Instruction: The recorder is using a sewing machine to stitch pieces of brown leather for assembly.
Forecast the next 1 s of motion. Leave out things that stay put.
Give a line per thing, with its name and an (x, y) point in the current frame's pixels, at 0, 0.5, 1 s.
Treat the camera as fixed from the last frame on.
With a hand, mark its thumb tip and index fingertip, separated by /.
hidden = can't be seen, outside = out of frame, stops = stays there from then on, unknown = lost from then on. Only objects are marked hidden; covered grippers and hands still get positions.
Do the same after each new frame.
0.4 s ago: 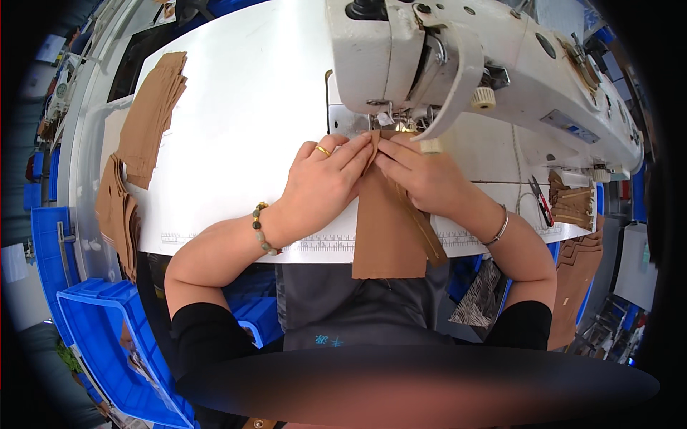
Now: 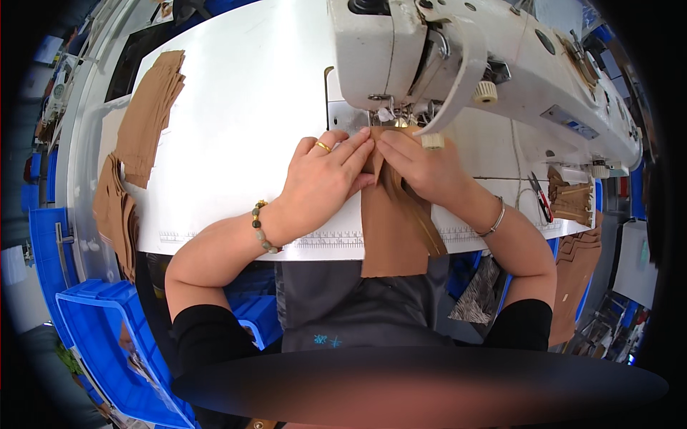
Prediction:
brown leather piece with zipper: (398, 206) (400, 202) (404, 192)
left hand: (357, 179)/(370, 141) (366, 176)/(370, 135) (352, 211)/(373, 179)

